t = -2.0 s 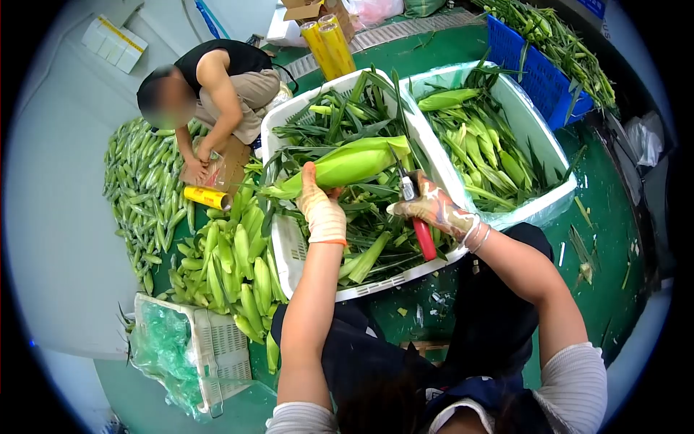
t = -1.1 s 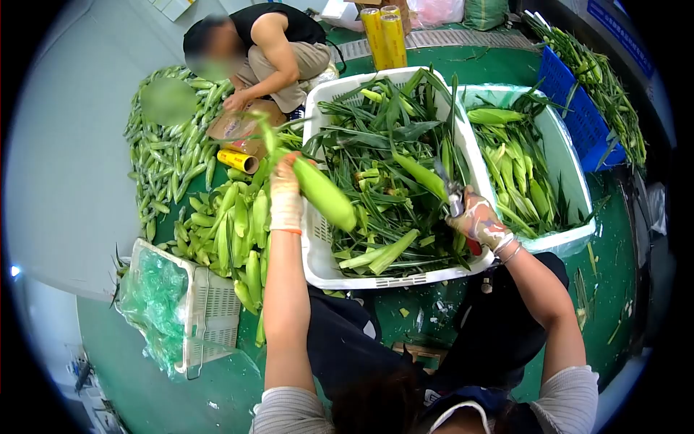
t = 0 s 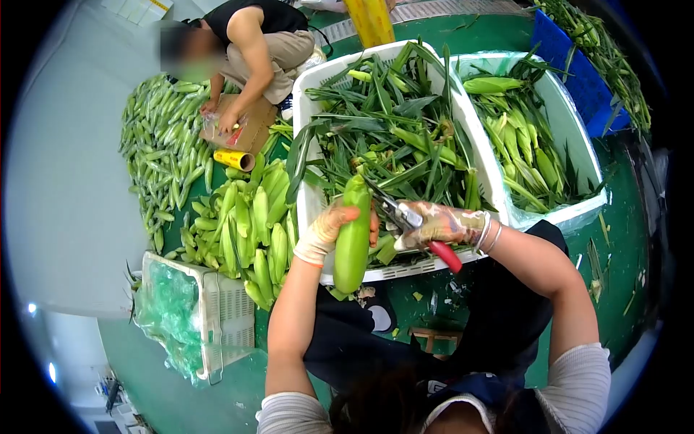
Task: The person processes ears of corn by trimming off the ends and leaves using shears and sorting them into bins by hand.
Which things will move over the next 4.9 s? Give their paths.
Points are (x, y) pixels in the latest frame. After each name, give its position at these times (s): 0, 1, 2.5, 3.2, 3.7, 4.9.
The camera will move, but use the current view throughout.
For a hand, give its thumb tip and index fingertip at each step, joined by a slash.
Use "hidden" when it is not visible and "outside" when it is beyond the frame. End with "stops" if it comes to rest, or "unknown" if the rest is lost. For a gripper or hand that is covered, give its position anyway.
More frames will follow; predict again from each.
red-handled shears: (412, 221) (420, 98) (536, 145) (629, 106) (425, 232) (431, 178)
ear of corn: hidden hidden hidden (569, 72) (327, 167) (317, 178)
left hand: (351, 208)/(368, 201) (335, 188)/(323, 158) (433, 194)/(423, 174) (453, 148)/(450, 151) (260, 165)/(269, 165) (253, 155)/(275, 163)
right hand: (398, 248)/(397, 233) (420, 99)/(425, 96) (543, 151)/(545, 150) (580, 103)/(595, 71) (407, 247)/(426, 218) (423, 187)/(431, 175)

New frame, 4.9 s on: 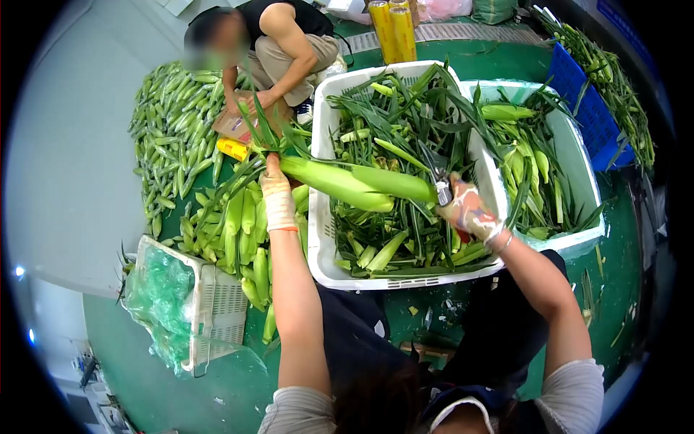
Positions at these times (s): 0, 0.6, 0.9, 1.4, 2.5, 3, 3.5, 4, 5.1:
red-handled shears: (445, 195) (419, 218) (433, 209) (428, 211) (585, 166) (441, 202) (399, 240) (428, 219) (437, 228)
ear of corn: (334, 183) (369, 197) (377, 211) (366, 218) hidden hidden hidden hidden hidden
ear of corn: hidden hidden hidden hidden (552, 137) (352, 177) (317, 176) (341, 207) (360, 220)
left hand: (275, 152)/(294, 163) (389, 186)/(373, 172) (390, 217)/(378, 186) (359, 220)/(380, 210) (384, 154)/(384, 151) (298, 155)/(313, 150) (256, 176)/(270, 172) (330, 153)/(337, 165) (381, 221)/(380, 207)
right hand: (437, 203)/(445, 192) (407, 241)/(421, 211) (423, 231)/(427, 210) (426, 229)/(428, 231) (573, 171)/(566, 167) (435, 191)/(423, 201) (384, 257)/(409, 229) (410, 236)/(421, 218) (423, 248)/(424, 242)

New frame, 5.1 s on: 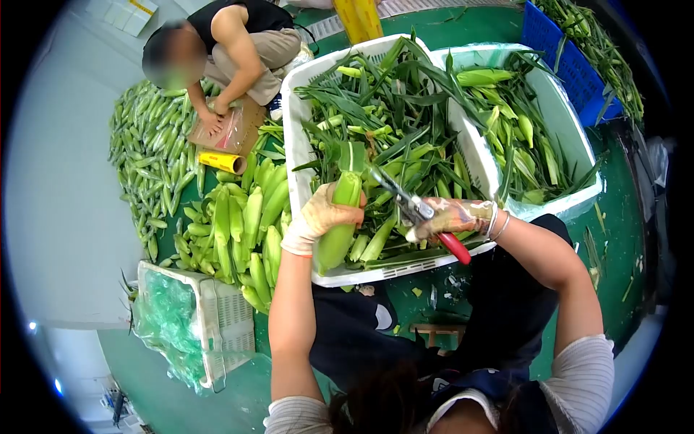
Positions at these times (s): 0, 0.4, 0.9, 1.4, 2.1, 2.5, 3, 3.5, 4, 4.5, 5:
red-handled shears: (423, 212) (450, 155) (528, 126) (562, 143) (365, 213) (382, 202) (392, 178) (411, 194) (526, 133) (544, 145) (543, 138)
ear of corn: (340, 215) (294, 209) hidden hidden hidden hidden hidden hidden hidden hidden hidden
ear of corn: hidden hidden hidden (509, 105) (285, 179) (306, 180) (332, 209) (341, 245) (244, 216) hidden hidden
left hand: (362, 213)/(360, 198) (279, 175)/(289, 179) (238, 186)/(225, 178) (421, 142)/(419, 131) (236, 186)/(251, 183) (251, 179)/(267, 178) (296, 164)/(317, 164) (353, 208)/(368, 220) (216, 182)/(221, 186) (256, 177)/(251, 174) (315, 174)/(317, 176)
right hand: (410, 236)/(412, 229) (444, 175)/(456, 183) (527, 135)/(532, 134) (552, 157)/(538, 155) (344, 223)/(359, 209) (359, 215)/(370, 199) (383, 204)/(391, 181) (411, 226)/(392, 203) (517, 148)/(518, 151) (550, 150)/(552, 152) (539, 150)/(547, 138)

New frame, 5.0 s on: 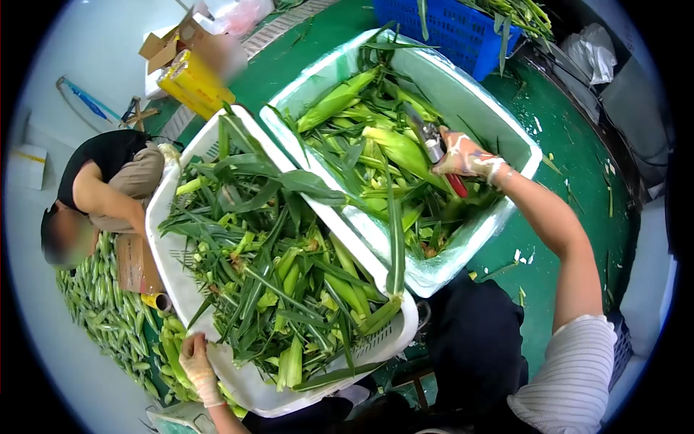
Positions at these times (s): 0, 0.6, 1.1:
red-handled shears: (435, 150) (250, 313) (256, 373)
ear of corn: (407, 155) (158, 368) (203, 373)
left hand: (199, 338)/(203, 336) (158, 363)/(148, 345) (217, 383)/(194, 363)
right hand: (435, 170)/(442, 144) (254, 324)/(252, 289) (270, 386)/(240, 354)

